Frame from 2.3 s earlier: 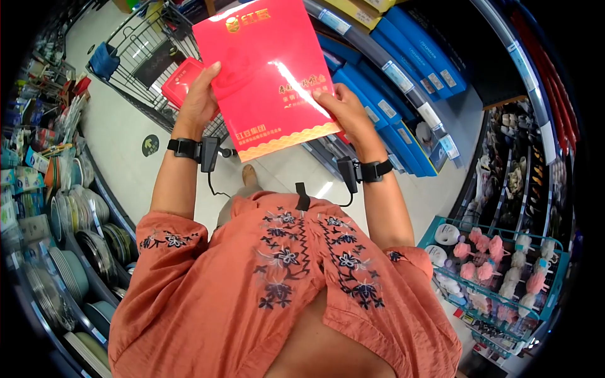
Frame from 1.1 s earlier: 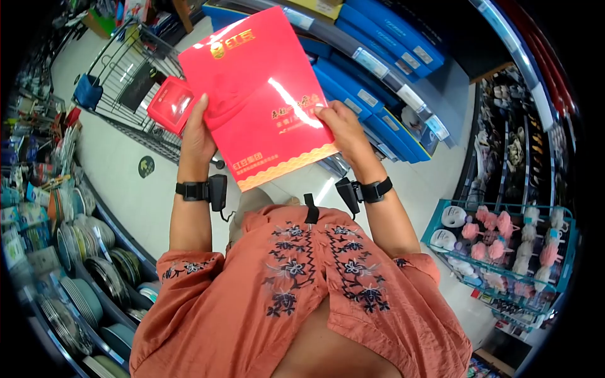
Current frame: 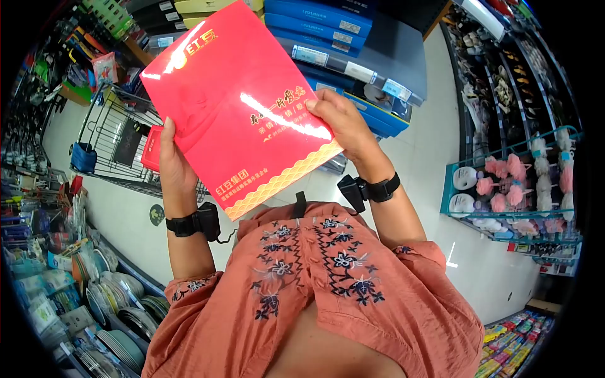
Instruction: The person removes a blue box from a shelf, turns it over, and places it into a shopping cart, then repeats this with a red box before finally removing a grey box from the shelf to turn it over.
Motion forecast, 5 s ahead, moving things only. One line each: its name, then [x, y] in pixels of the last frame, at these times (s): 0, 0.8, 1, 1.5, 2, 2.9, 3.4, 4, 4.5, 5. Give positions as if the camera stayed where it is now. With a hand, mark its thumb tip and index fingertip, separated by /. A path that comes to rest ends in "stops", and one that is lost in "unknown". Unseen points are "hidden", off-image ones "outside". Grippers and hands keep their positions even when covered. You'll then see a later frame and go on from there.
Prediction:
red box with gold lettering: [238, 109] [287, 97] [301, 98] [313, 91] [321, 72] [326, 64] [325, 66] [340, 60] [402, 72] [429, 82]
left hand: [167, 118]/[187, 103] [213, 90]/[229, 80] [240, 91]/[257, 77] [251, 79]/[268, 71] [255, 67]/[274, 62] [253, 85]/[270, 84] [263, 99]/[271, 88] [280, 91]/[284, 75] [348, 89]/[346, 69] [388, 79]/[384, 72]
right hand: [309, 101]/[304, 107] [369, 110]/[354, 103] [386, 114]/[371, 104] [393, 117]/[381, 107] [396, 105]/[382, 98] [391, 94]/[379, 91] [390, 97]/[378, 93] [405, 106]/[391, 94] [438, 135]/[428, 123] [456, 140]/[448, 133]

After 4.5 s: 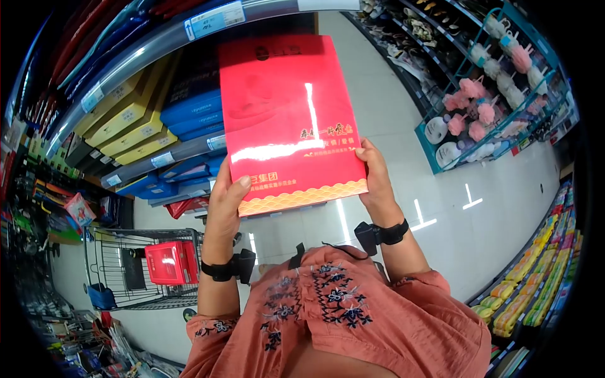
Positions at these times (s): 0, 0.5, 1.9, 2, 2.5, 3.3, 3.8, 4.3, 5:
red box with gold lettering: [288, 121] [319, 109] [302, 71] [302, 72] [299, 74] [298, 74] [296, 84] stops
left hand: [248, 178]/[244, 151] [277, 141]/[278, 128] [263, 163]/[272, 161] [266, 163]/[274, 161] [272, 169]/[279, 169] [273, 179]/[280, 180] [224, 188]/[232, 188] [169, 253]/[175, 253] [176, 276]/[184, 276]
right hand: [360, 149]/[345, 142] [383, 136]/[373, 133] [343, 71]/[338, 79] [343, 69]/[337, 76] [341, 72]/[337, 79] [338, 73]/[333, 80] [300, 96]/[295, 89] [209, 210]/[211, 212] [186, 234]/[190, 237]

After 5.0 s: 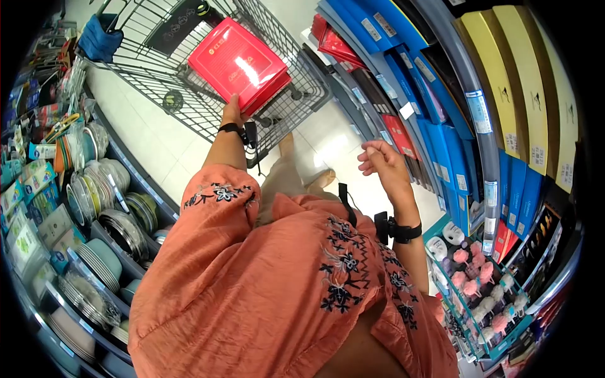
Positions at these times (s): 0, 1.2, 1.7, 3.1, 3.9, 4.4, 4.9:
red box with gold lettering: [236, 64] [225, 70] [354, 192] [473, 261] [480, 262] stops
left hand: [236, 92]/[243, 98] [179, 134]/[184, 130] [274, 285]/[256, 263] [442, 307]/[464, 304] [444, 297]/[460, 301] [447, 297]/[462, 298] [474, 283]/[480, 251]
right hand: [370, 149]/[362, 148] [323, 149]/[316, 129] [358, 299]/[374, 252] [471, 287]/[475, 271] [480, 281]/[485, 265] [482, 285]/[487, 267] [483, 287]/[489, 267]

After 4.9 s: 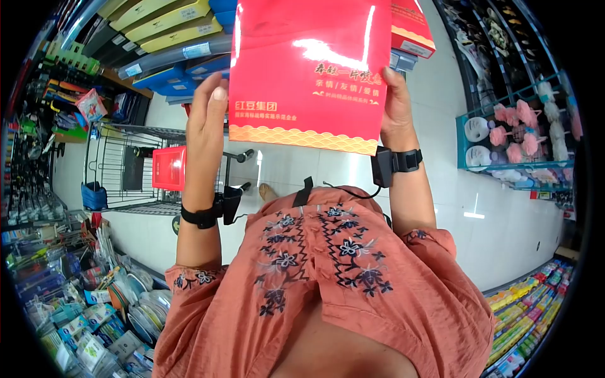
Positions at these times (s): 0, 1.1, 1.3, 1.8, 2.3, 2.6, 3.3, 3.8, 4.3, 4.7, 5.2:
red box with gold lettering: [310, 71] [385, 62] [394, 54] [394, 17] outside [393, 11] stops
red box with gold lettering: [169, 168] [169, 168] [169, 168] [169, 168] [169, 168] [169, 168] [162, 168] [162, 167] [164, 168] [144, 170] [115, 169]
left hand: [217, 88]/[221, 77] [312, 61]/[317, 53] [328, 45]/[336, 46] [340, 25]/[338, 21] [344, 21]/[330, 19] [282, 50]/[279, 50] [172, 181]/[179, 183] [175, 184]/[185, 186] [167, 183]/[176, 182] [140, 189]/[145, 191] [119, 212]/[122, 203]
right hand: [389, 69]/[362, 54] [455, 103]/[421, 86] [464, 97]/[433, 83] [439, 75]/[445, 62] [433, 43]/[439, 40] [429, 45]/[428, 41] [188, 152]/[193, 153] [172, 158]/[177, 150] [176, 156]/[182, 148] [163, 165]/[170, 156] [131, 154]/[138, 152]

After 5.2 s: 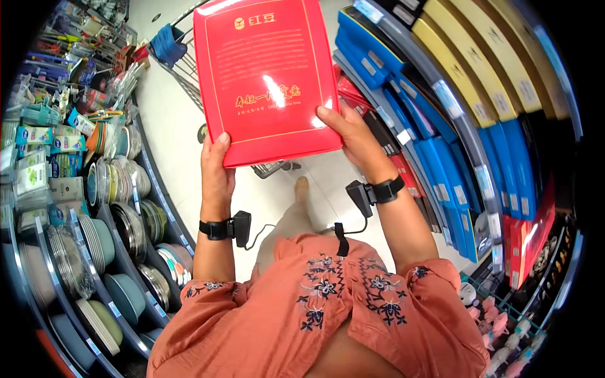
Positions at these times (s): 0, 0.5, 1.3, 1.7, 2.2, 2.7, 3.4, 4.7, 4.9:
red box with gold lettering: [268, 80] [418, 174] [495, 254] [503, 269] [503, 315] [506, 310] [486, 291] [532, 289] [536, 280]
left hand: [222, 133]/[227, 117] [336, 201]/[323, 153] [452, 267]/[457, 226] [441, 279]/[451, 239] [432, 309]/[474, 318] [437, 331]/[477, 326] [475, 254]/[472, 234] [525, 280]/[525, 242] [517, 278]/[527, 241]
right hand: [322, 107]/[311, 98] [444, 226]/[436, 191] [473, 294]/[477, 260] [465, 311]/[479, 272] [469, 335]/[486, 286] [489, 318]/[501, 282] [499, 312]/[503, 281] [506, 324]/[515, 315] [512, 314]/[519, 307]

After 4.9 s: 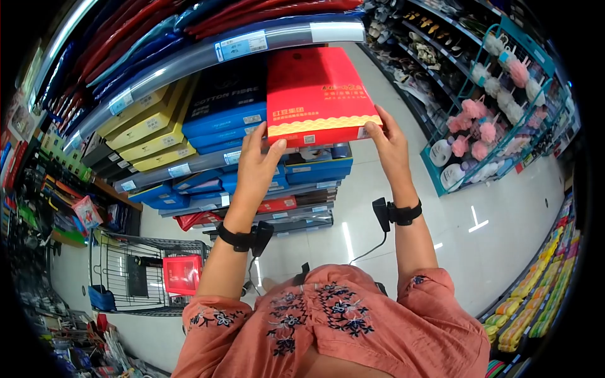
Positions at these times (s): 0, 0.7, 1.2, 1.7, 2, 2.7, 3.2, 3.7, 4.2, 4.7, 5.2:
red box with gold lettering: [317, 96] [312, 79] [314, 80] [312, 77] [308, 84] stops
red box with gold lettering: [182, 274] [182, 274] [182, 274] [182, 274] [182, 274] [182, 274] [182, 274] [178, 274] [170, 271] [141, 266] [107, 263]
left hand: [284, 139]/[265, 123] [283, 111]/[266, 104] [286, 123]/[263, 101] [284, 122]/[260, 102] [245, 171]/[228, 158] [156, 270]/[160, 273] [172, 283]/[176, 287] [190, 285]/[198, 287] [183, 280]/[190, 283] [151, 278]/[154, 277] [134, 292]/[129, 294]
right hand: [367, 123]/[375, 107] [354, 98]/[363, 86] [348, 116]/[362, 85] [345, 116]/[358, 88] [351, 130]/[363, 110] [203, 216]/[204, 213] [184, 242]/[187, 241] [194, 249]/[197, 249] [186, 255]/[189, 254] [169, 259]/[171, 256] [129, 279]/[129, 265]

